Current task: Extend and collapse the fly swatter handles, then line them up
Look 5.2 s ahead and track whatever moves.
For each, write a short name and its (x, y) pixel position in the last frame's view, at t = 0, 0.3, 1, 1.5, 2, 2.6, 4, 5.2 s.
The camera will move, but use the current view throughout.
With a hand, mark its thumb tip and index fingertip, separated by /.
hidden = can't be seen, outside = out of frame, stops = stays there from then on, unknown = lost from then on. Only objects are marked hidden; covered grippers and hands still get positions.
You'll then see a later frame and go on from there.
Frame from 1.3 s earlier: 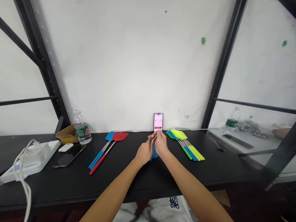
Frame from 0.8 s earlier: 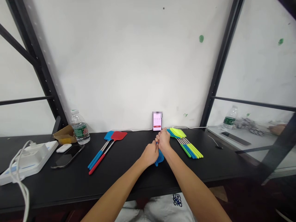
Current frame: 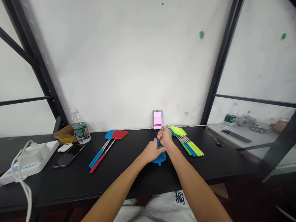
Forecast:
blue fly swatter head: (159, 158) (159, 158) (158, 157) (161, 157) (162, 155) (159, 156) (148, 144) (148, 144)
telescopic metal swatter handle: (162, 136) (162, 136) (163, 135) (164, 135) (165, 135) (166, 134) (161, 137) (158, 145)
left hand: (167, 149)/(160, 146) (168, 149)/(160, 147) (167, 143)/(158, 147) (163, 144)/(158, 146) (161, 143)/(159, 145) (165, 139)/(160, 146) (161, 139)/(160, 145) (148, 155)/(147, 162)
right hand: (167, 124)/(165, 130) (168, 123)/(165, 130) (168, 122)/(166, 129) (171, 123)/(167, 129) (171, 125)/(169, 130) (173, 123)/(170, 129) (167, 125)/(164, 129) (176, 126)/(173, 130)

